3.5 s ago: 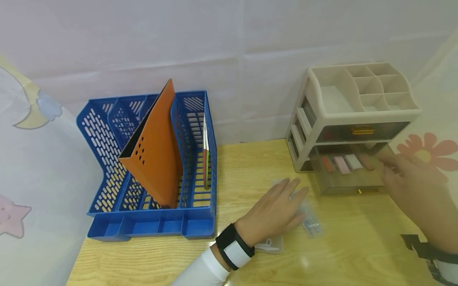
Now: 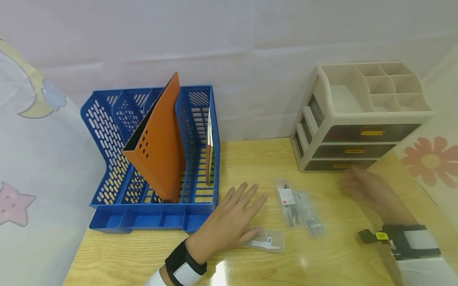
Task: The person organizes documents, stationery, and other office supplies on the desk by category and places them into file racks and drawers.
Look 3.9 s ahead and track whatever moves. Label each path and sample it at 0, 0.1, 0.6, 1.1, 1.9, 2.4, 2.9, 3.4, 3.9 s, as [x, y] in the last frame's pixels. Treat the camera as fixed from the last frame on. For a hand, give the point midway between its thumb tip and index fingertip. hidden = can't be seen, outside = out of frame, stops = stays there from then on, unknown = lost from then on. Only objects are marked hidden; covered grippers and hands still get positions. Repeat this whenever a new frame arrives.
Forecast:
translucent drawer with yellow handle (compass drawer): [339, 165] [339, 165] [339, 165] [343, 170] [349, 183] stops
clear case with white compass: [264, 241] [264, 241] [264, 241] [264, 241] [264, 241] [264, 241] [264, 243] [263, 233] [259, 208]
left hand: [271, 214] [270, 217] [266, 224] [262, 221] [265, 223] [266, 234] [254, 240] [252, 233] [253, 213]

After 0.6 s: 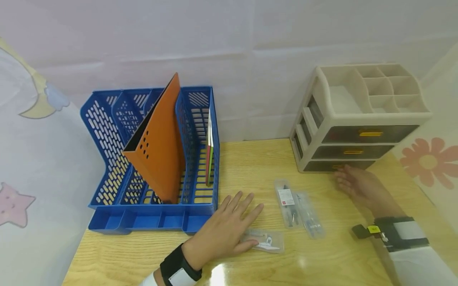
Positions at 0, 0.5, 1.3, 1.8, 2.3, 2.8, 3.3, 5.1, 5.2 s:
translucent drawer with yellow handle (compass drawer): [338, 166] [343, 171] [349, 184] stops
clear case with white compass: [263, 241] [263, 241] [263, 241] [263, 241] [264, 243] [263, 232] [259, 208] [337, 180] [335, 180]
left hand: [266, 225] [262, 221] [265, 223] [266, 234] [254, 240] [252, 233] [253, 214] [258, 224] [258, 226]
right hand: [350, 170] [356, 184] [366, 207] [368, 213] [338, 217] [285, 213] [269, 208] [351, 189] unknown

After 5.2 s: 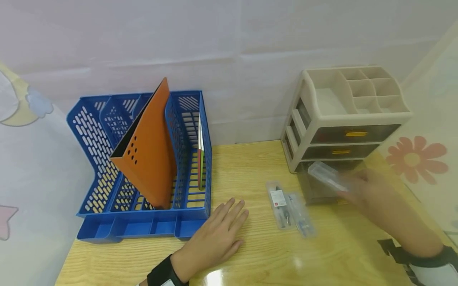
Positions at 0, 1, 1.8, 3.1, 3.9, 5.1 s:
clear case with white compass: [323, 179] [313, 177] stops
clear compass case with white and red label: [280, 206] [280, 206] [280, 206] [276, 197] [265, 203] [257, 183]
left hand: [250, 228] [256, 229] [261, 220] [257, 202] [253, 203] [248, 192]

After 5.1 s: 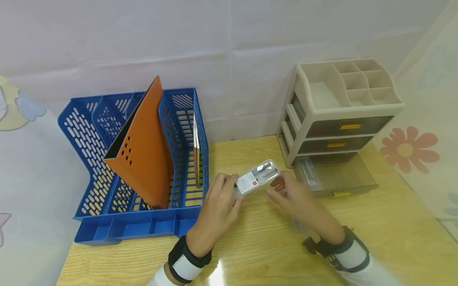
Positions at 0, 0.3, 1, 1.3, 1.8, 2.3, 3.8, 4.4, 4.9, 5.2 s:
clear compass case with white and red label: [254, 180] [259, 183] [267, 181] [279, 186] [324, 187] [342, 178] [323, 173] stops
clear case with blue compass: [298, 224] [298, 224] [298, 224] [298, 224] [298, 224] [298, 224] [298, 224] [298, 224] [298, 224] [295, 206]
left hand: [245, 188] [253, 192] [260, 194] [257, 195] [257, 206] [260, 219] [258, 221] [268, 219] [276, 206] [278, 205]
right hand: [276, 184] [272, 181] [278, 175] [292, 173] [332, 174] [347, 167] [332, 166] [328, 191] [316, 222] [305, 222]

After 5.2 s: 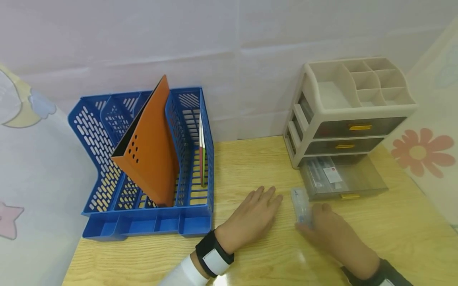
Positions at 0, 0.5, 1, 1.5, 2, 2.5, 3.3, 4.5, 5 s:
clear case with blue compass: [302, 209] [295, 210] [276, 206] [269, 194] [267, 178] [270, 172] [294, 182] [356, 179] [351, 175]
left hand: [283, 206] [284, 205] [272, 201] [263, 194] [256, 182] [260, 180] [281, 196] [263, 231] [261, 233]
right hand: [311, 224] [307, 222] [292, 209] [283, 196] [288, 177] [279, 173] [306, 178] [364, 167] [360, 159]

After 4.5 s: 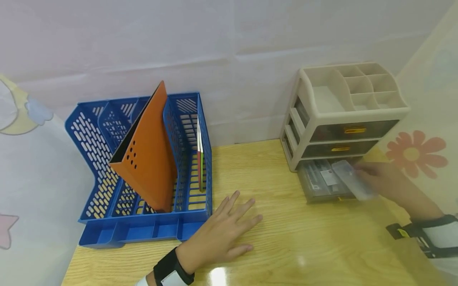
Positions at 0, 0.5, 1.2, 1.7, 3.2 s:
clear case with blue compass: [353, 180] [348, 177] [344, 178] stops
left hand: [263, 234] [260, 236] [260, 232] [258, 221] unknown
right hand: [360, 169] [356, 161] [349, 168] [354, 177] unknown

